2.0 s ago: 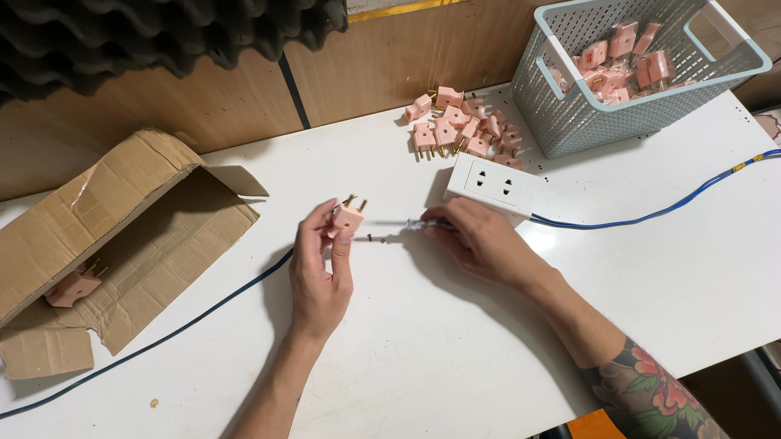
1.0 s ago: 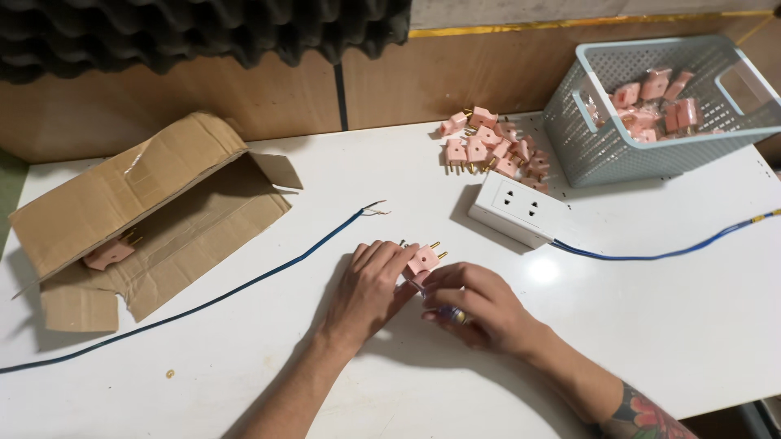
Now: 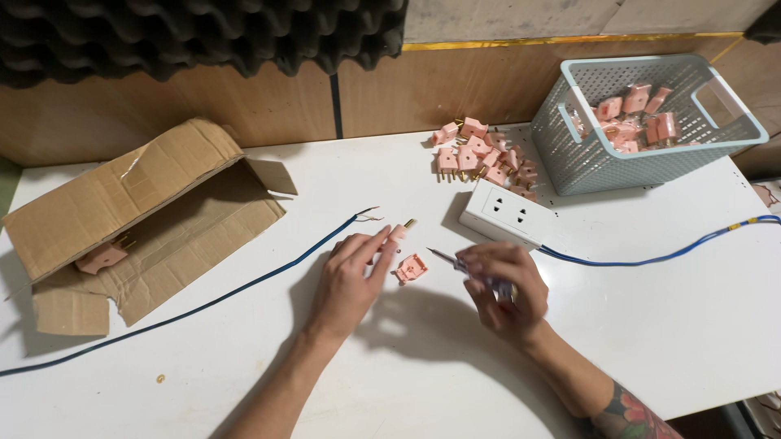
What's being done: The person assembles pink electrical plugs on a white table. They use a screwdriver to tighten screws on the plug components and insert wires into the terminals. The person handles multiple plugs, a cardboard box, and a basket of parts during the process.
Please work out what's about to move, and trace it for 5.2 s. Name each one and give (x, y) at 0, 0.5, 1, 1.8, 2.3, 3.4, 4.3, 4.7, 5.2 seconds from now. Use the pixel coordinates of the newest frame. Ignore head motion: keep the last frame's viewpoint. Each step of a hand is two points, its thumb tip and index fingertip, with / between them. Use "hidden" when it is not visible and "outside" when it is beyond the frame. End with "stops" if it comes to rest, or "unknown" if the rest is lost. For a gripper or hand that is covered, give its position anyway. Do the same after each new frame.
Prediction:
pink plug body with brass prongs: (398, 235) (369, 239) (376, 251) (407, 289) (409, 294) (421, 296) stops
pink plug cover: (411, 268) (411, 268) (423, 250) (420, 239) stops
clear-handled screwdriver: (470, 270) (473, 245) (454, 245) (462, 258) (453, 268) (447, 272) (448, 284) stops
brass plug pin: (399, 237) (377, 227) (381, 233) hidden hidden hidden hidden hidden hidden
left hand: (398, 250)/(391, 227) (364, 239)/(367, 228) (388, 258)/(377, 235) (425, 301)/(409, 274) (426, 302)/(409, 287) (430, 305)/(403, 303) (427, 306)/(406, 299) (428, 304)/(409, 297) (429, 307)/(413, 294)
right hand: (466, 281)/(469, 272) (469, 245)/(470, 234) (447, 247)/(444, 232) (457, 265)/(468, 224) (442, 278)/(449, 238) (442, 280)/(432, 251) (444, 287)/(438, 260) stops

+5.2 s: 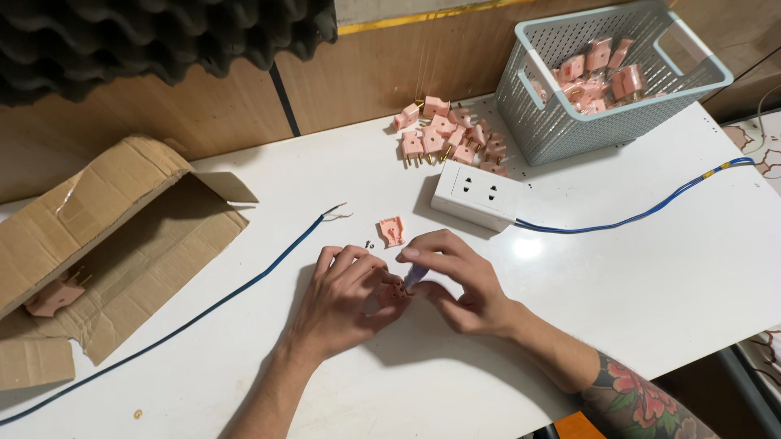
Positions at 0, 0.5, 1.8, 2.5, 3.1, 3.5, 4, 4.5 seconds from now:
clear-handled screwdriver: (415, 276) (448, 229) (418, 264) (412, 269) (419, 262) (412, 276) (410, 282) (409, 285)
left hand: (407, 300)/(389, 289) (365, 258)/(349, 242) (407, 305)/(388, 286) stops
right hand: (415, 283)/(403, 252) (448, 233)/(461, 197) (419, 268)/(410, 234) (415, 274)/(406, 234) (424, 267)/(424, 231) (415, 282)/(415, 254) (416, 285)/(412, 263) (416, 287)/(411, 268)

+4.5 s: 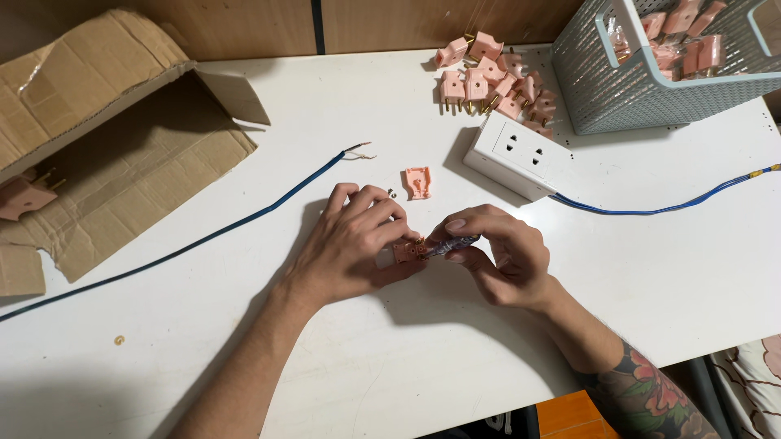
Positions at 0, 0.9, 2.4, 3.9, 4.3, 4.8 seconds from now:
clear-handled screwdriver: (449, 245) (446, 244) (474, 155) (465, 161) stops
dark blue cable with stripped ends: (177, 254) (177, 254) (177, 254) (153, 292) (164, 288) (167, 288)
left hand: (425, 262)/(405, 243) (424, 263)/(397, 245) (342, 162)/(328, 137) (380, 232)/(375, 242) (386, 243)/(379, 253) (388, 247)/(380, 258)
right hand: (450, 249)/(451, 226) (464, 244)/(450, 217) (478, 166)/(482, 164) (408, 247)/(411, 237) (411, 241)/(411, 224) (415, 238)/(415, 240)

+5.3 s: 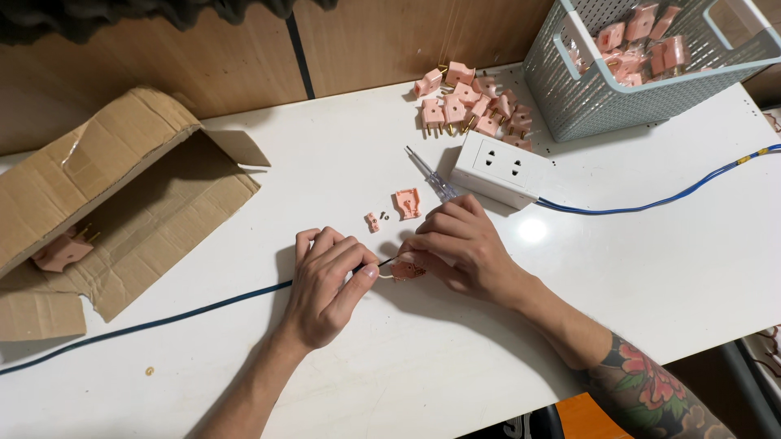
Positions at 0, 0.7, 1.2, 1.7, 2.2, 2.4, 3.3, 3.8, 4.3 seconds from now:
brass plug pin: hidden (421, 254) (418, 257) (403, 264) (395, 262) (392, 260) (399, 250) stops
left hand: (374, 268)/(372, 282) (400, 285)/(375, 291) (395, 280)/(375, 289) (390, 270)/(369, 287) (389, 268)/(363, 289) (387, 265)/(361, 287) (373, 260)/(362, 272) (384, 265)/(370, 276) (383, 265)/(370, 277)
right hand: (404, 255)/(407, 250) (425, 261)/(427, 250) (423, 260)/(424, 255) (415, 264)/(413, 260) (409, 264)/(402, 260) (407, 260)/(397, 256) (407, 251)/(402, 245) stops

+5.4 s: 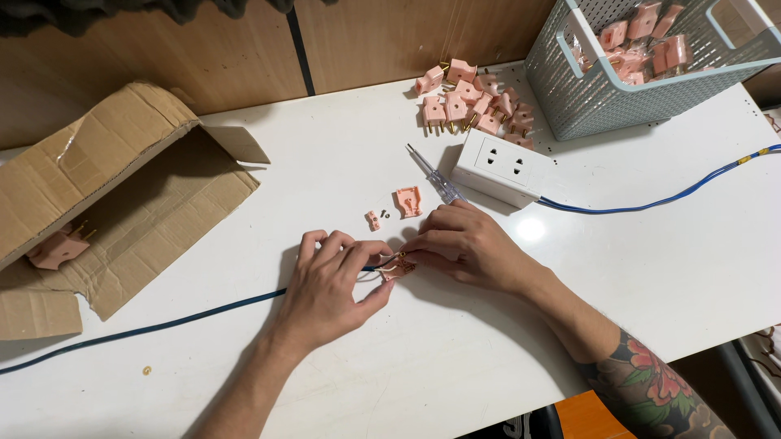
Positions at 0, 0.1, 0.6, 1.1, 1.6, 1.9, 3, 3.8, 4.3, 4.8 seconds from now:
pink plug body with brass prongs: (395, 268) (395, 268) (395, 269) (398, 270) (397, 267) (397, 267) (393, 262) (399, 284) stops
dark blue cable with stripped ends: (185, 320) (186, 320) (185, 324) (186, 322) (186, 321) (185, 321) (185, 329) (189, 334) (194, 334) (198, 334)
brass plug pin: (403, 255) (403, 255) (404, 257) (406, 259) (405, 255) (410, 257) hidden (413, 270) stops
left hand: (391, 279)/(391, 255) (387, 279)/(389, 257) (387, 279)/(392, 261) (388, 278)/(392, 268) (387, 274)/(393, 264) (388, 272)/(392, 260) (387, 271)/(387, 266) (399, 300)/(400, 284) (394, 288)/(395, 267) (366, 262)/(380, 260)
right hand: (410, 257)/(407, 251) (411, 256)/(406, 251) (419, 257)/(410, 254) (417, 260)/(412, 257) (419, 259)/(412, 253) (414, 270)/(406, 253) (408, 272)/(415, 262) (409, 302)/(414, 270) (416, 269)/(419, 257) (410, 255)/(395, 266)

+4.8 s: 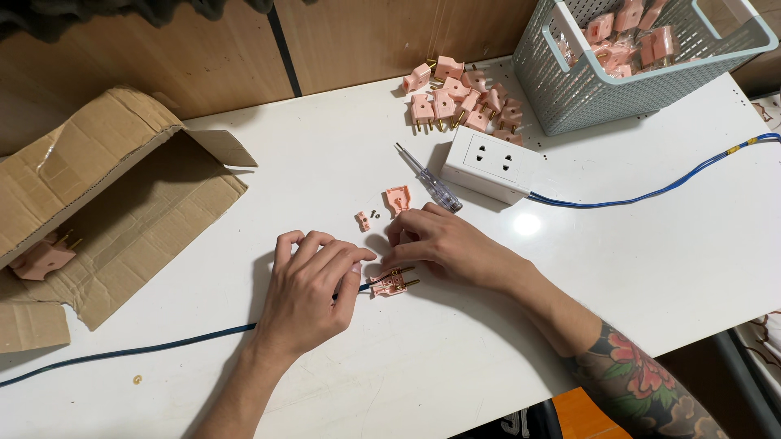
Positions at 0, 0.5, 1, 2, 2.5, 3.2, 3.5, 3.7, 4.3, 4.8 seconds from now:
left hand: (356, 263)/(370, 261) (347, 260)/(365, 254) (370, 262)/(373, 254) (383, 291)/(383, 259) stops
right hand: (401, 254)/(386, 266) (404, 248)/(399, 244) (393, 254)/(399, 245) (399, 266)/(404, 260) (395, 271)/(404, 265) stops

